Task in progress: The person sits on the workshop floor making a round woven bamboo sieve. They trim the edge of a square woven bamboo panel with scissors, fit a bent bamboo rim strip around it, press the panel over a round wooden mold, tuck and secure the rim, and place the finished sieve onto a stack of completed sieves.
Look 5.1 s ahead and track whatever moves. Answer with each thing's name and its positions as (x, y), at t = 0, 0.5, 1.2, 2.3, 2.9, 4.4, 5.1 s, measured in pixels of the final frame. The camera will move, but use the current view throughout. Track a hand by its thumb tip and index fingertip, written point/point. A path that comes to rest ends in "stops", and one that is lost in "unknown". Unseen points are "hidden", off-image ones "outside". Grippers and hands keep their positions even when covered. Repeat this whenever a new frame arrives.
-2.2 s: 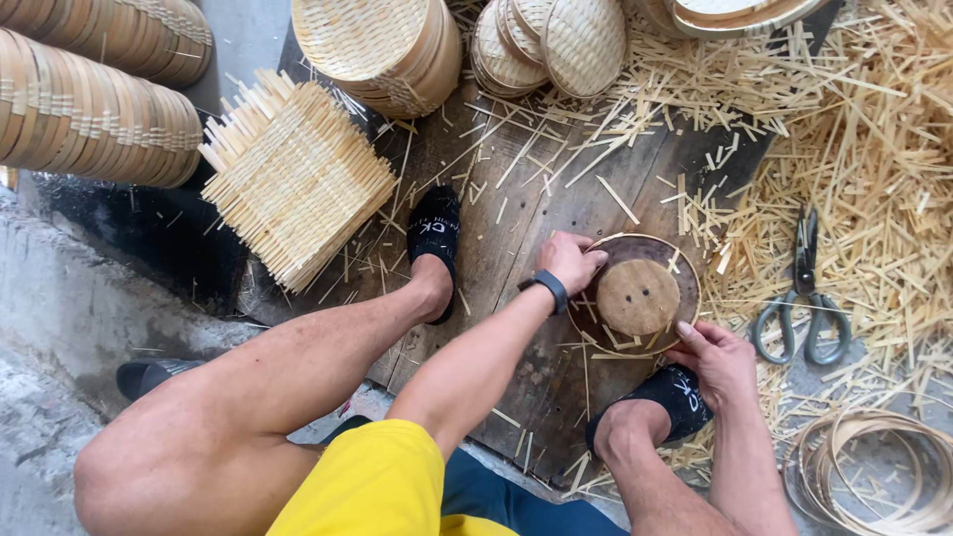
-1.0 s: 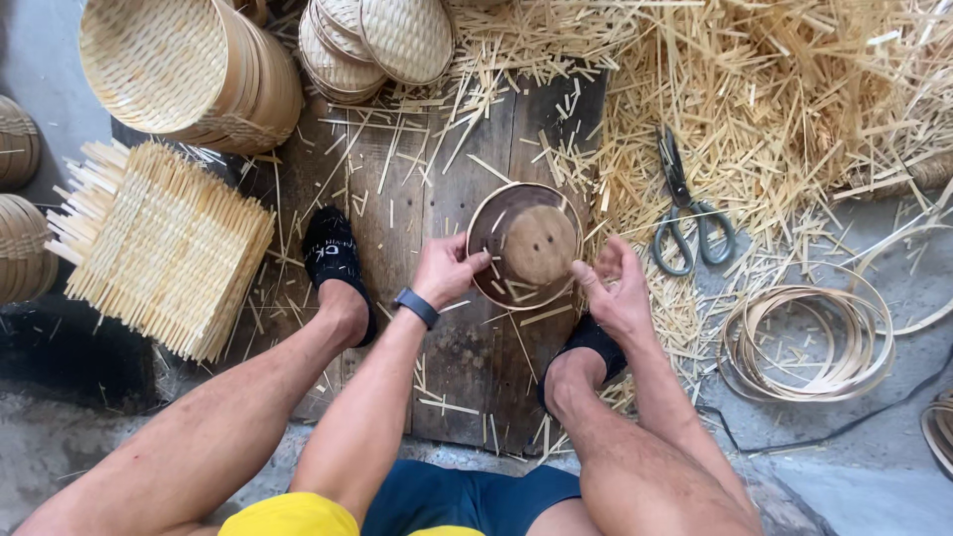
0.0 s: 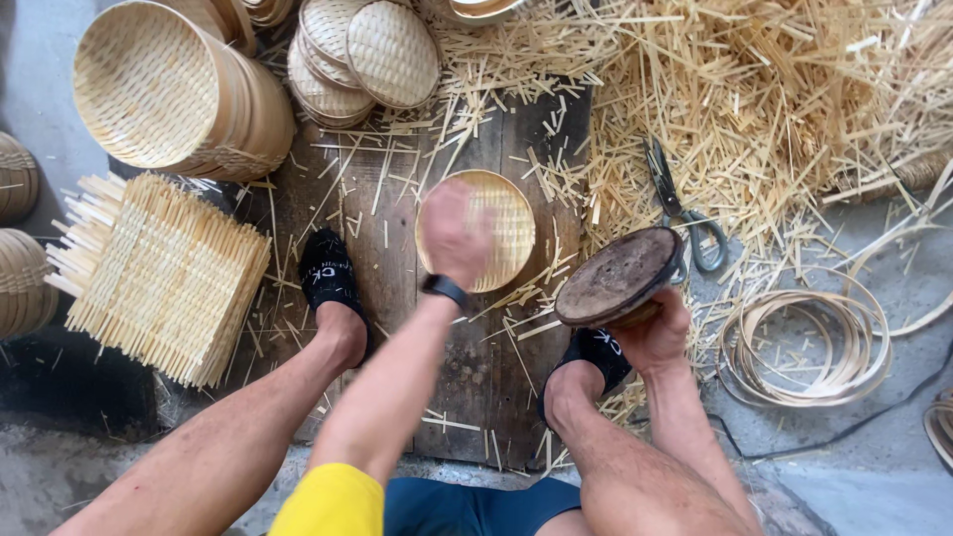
round wooden mold: (618, 278) (549, 246) (557, 249) (522, 222) (522, 222) hidden hidden
round woven bamboo sieve: (482, 231) (415, 133) (142, 85) (134, 87) stops
woven bamboo panel: (161, 275) (161, 275) (161, 275) (144, 248) (152, 271) (508, 233) (509, 236)
woven bamboo panel: hidden hidden hidden hidden (265, 296) (233, 286) (233, 286)
left hand: (496, 202)/(470, 181) (417, 209)/(436, 196) (212, 145)/(217, 128) (162, 268)/(174, 254) (230, 271)/(226, 259) (451, 233)/(426, 216) (413, 205)/(355, 170)
right hand: (656, 280)/(621, 264) (567, 269)/(565, 257) (623, 264)/(601, 297) (565, 279)/(549, 290) (568, 280)/(553, 289) (569, 244)/(576, 231) (767, 375)/(771, 366)

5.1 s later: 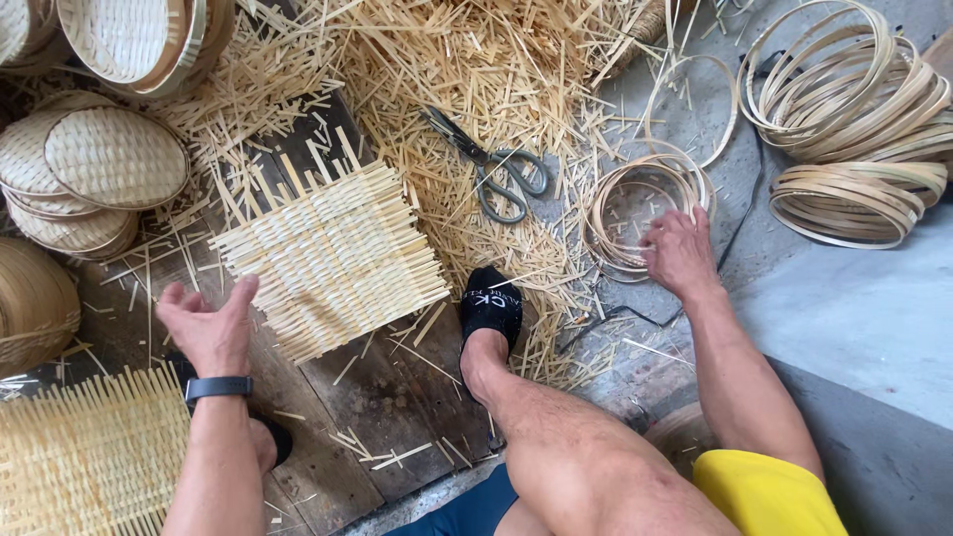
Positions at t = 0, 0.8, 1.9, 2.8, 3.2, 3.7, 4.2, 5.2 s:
woven bamboo panel: (334, 259) (334, 259) (334, 259) (334, 259) (334, 259) (334, 259) (332, 266) (309, 241)
bent bamboo rim strip: (649, 213) (515, 361) (376, 305) (363, 248) (358, 245) (360, 248) (361, 248) (376, 257)
left hand: (253, 280)/(174, 280) (397, 260)/(445, 272) (261, 243)/(268, 281) (303, 264)/(290, 261) (299, 264)/(287, 259) (301, 264)/(291, 262) (304, 263)/(296, 260) (332, 201)/(333, 197)
right hand: (644, 248)/(643, 239) (432, 339)/(417, 309) (410, 179)/(460, 222) (416, 215)/(414, 203) (413, 212)/(411, 201) (410, 214)/(412, 200) (413, 216)/(417, 201) (345, 297)/(326, 256)

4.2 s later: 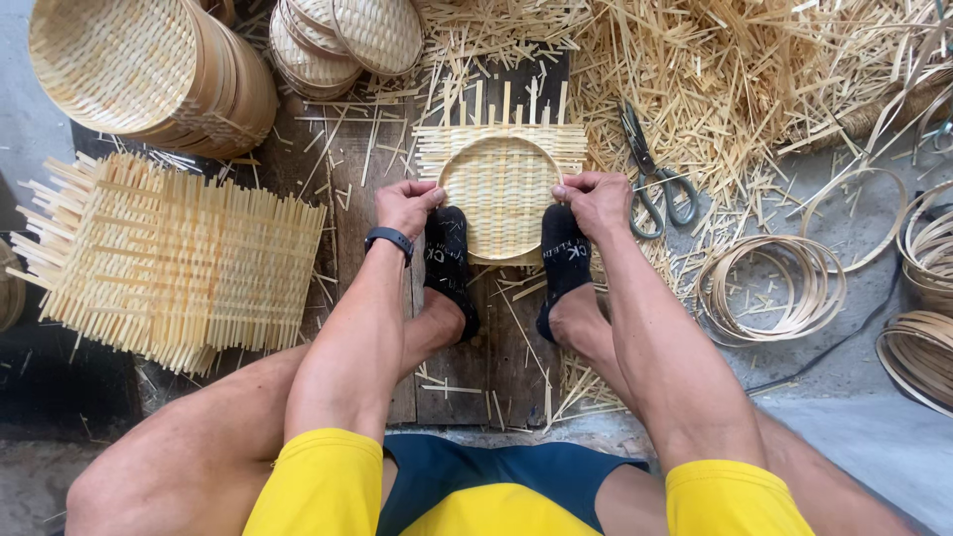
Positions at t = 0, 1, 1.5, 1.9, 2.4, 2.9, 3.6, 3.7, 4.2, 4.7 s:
round wooden mold: hidden hidden hidden hidden hidden (511, 161) (514, 200) (515, 196) (508, 198) (519, 204)
woven bamboo panel: (499, 194) (507, 146) (504, 164) (500, 172) (500, 178) (528, 190) (547, 177) (552, 173) (532, 174) (540, 181)
bent bamboo rim strip: (499, 197) (515, 209) (505, 214) (500, 211) (501, 212) (515, 175) (508, 201) (510, 199) (504, 201) (514, 206)
large gray-handled scissors: (649, 171) (649, 171) (649, 171) (649, 171) (649, 171) (649, 171) (635, 187) (636, 198) (616, 242) (612, 233)
left hand: (448, 185)/(440, 180) (504, 144)/(504, 141) (502, 139)/(499, 148) (500, 128)/(495, 144) (488, 122)/(485, 154) (517, 210)/(522, 196) (535, 249)/(540, 170) (533, 233)/(524, 158) (541, 230)/(495, 161) (554, 229)/(500, 168)
right hand: (557, 191)/(565, 180) (478, 229)/(480, 186) (515, 141)/(511, 140) (519, 128)/(524, 168) (520, 127)/(522, 165) (759, 180)/(772, 197) (632, 237)/(646, 223) (629, 245)/(636, 238) (601, 274)/(626, 261) (605, 256)/(640, 246)

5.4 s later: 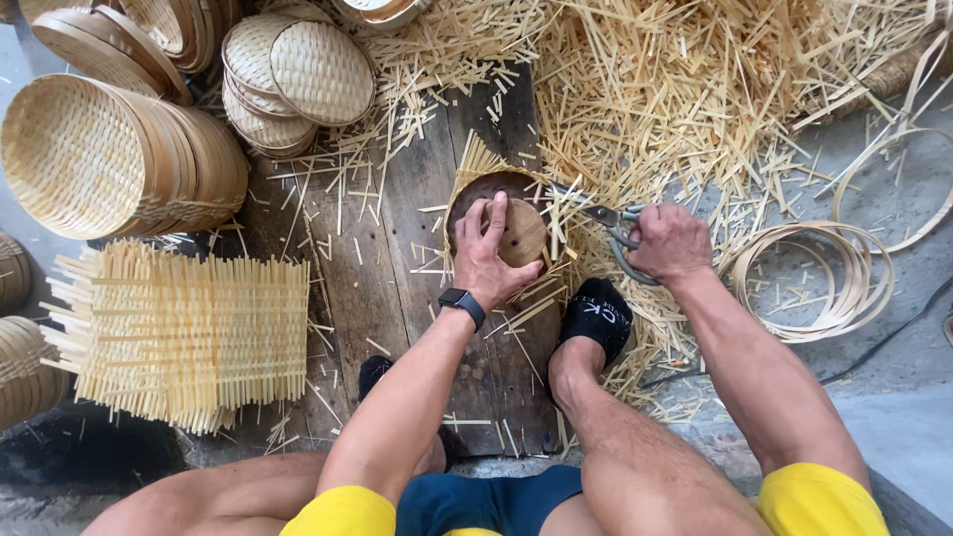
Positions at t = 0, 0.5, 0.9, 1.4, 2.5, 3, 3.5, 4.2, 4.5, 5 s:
round wooden mold: (508, 231) (501, 224) (500, 224) (505, 238) (497, 236) (494, 236) (493, 239) stops
woven bamboo panel: (503, 228) (498, 223) (497, 224) (499, 236) (493, 234) (490, 235) (488, 238) stops
bent bamboo rim strip: (505, 231) (498, 226) (497, 226) (501, 238) (493, 236) (490, 236) (488, 239) stops
large gray-handled scissors: (614, 220) (604, 209) (602, 205) (586, 203) (566, 198) (588, 206) (578, 206) (573, 206) (579, 206) (580, 211)
left hand: (536, 267)/(503, 192) (544, 250)/(507, 188) (524, 273)/(526, 203) (509, 298)/(542, 233) (501, 283)/(511, 202) (480, 287)/(512, 214) (467, 288)/(523, 224) (506, 284)/(518, 207) (528, 273)/(488, 194) (506, 285)/(516, 207)
right hand: (633, 223)/(649, 225) (620, 224)/(648, 213) (621, 212)/(644, 207) (609, 213)/(632, 197) (586, 217)/(617, 200) (616, 215)/(629, 213) (609, 209)/(627, 215) (595, 223)/(625, 197) (612, 214)/(627, 207) (616, 220)/(630, 216)

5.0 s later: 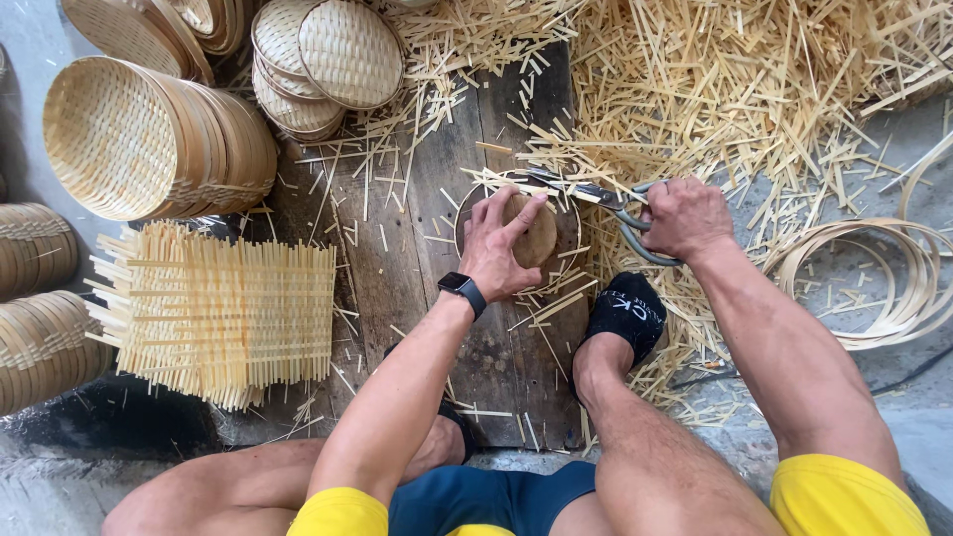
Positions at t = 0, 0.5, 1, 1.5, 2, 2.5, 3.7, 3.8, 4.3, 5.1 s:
round wooden mold: (520, 234) (525, 239) (518, 243) (518, 244) (522, 251) (521, 242) (537, 206) (541, 206) (573, 215) (618, 243)
woven bamboo panel: (517, 235) (523, 238) (519, 240) (521, 240) (525, 246) (523, 243) (522, 212) (516, 203) (561, 203) (492, 199)
bent bamboo rim strip: (517, 235) (523, 238) (519, 240) (521, 240) (525, 246) (523, 243) (522, 212) (516, 203) (561, 203) (492, 199)
large gray-handled scissors: (614, 201) (607, 195) (693, 160) stops
left hand: (532, 277)/(546, 196) (522, 291)/(563, 220) (526, 203)/(523, 161) (532, 179)/(521, 175) (553, 190)/(539, 180) (472, 200)/(463, 207) (500, 236)/(497, 213) (495, 230)/(482, 191) (557, 210)/(551, 188) (462, 236)/(443, 205)
right hand: (651, 212)/(667, 207) (641, 210)/(666, 214) (636, 222)/(673, 194) (587, 236)/(591, 236) (570, 250)/(580, 248) (571, 260)/(582, 255) (582, 243)/(583, 237) (595, 231)/(594, 216) (555, 244)/(586, 213) (650, 267)/(625, 252)

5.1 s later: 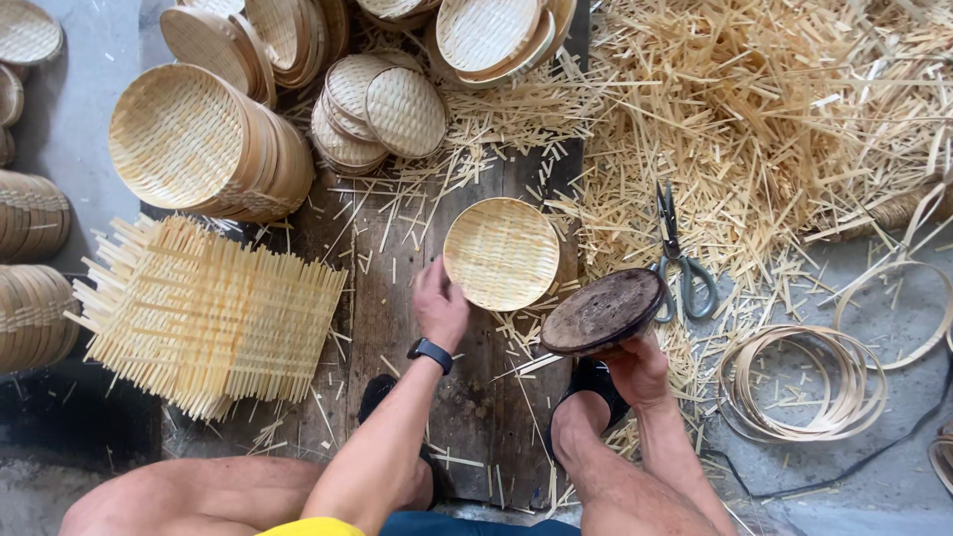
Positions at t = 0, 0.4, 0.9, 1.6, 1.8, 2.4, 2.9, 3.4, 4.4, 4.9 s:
round wooden mold: (603, 313) (611, 311) (614, 313) (544, 267) (539, 268) (516, 270) hidden hidden hidden hidden
woven bamboo panel: (502, 253) (474, 217) (171, 129) (171, 131) (171, 131) (171, 131) (171, 131) (171, 131) (171, 131) hidden
bent bamboo rim strip: (502, 253) (474, 217) (171, 129) (171, 131) (171, 131) (171, 131) (171, 131) (171, 131) (171, 131) hidden
woven bamboo panel: (250, 328) (250, 328) (250, 328) (244, 314) (258, 313) (210, 305) (511, 284) (505, 283) (503, 277) (492, 267)
left hand: (463, 283)/(450, 252) (443, 266)/(464, 257) (226, 181)/(238, 183) (354, 286)/(311, 227) (359, 336)/(289, 273) (268, 285)/(263, 294) (523, 355)/(537, 309) (454, 276)/(445, 263) (488, 338)/(512, 289) (474, 336)/(498, 289)
right hand: (628, 339)/(607, 323) (635, 335)/(616, 306) (637, 332)/(615, 309) (566, 296)/(558, 268) (566, 291)/(562, 280) (584, 296)/(579, 292) (569, 288)/(574, 269) (563, 285)/(572, 269) (557, 284)/(570, 266) (636, 291)/(659, 283)

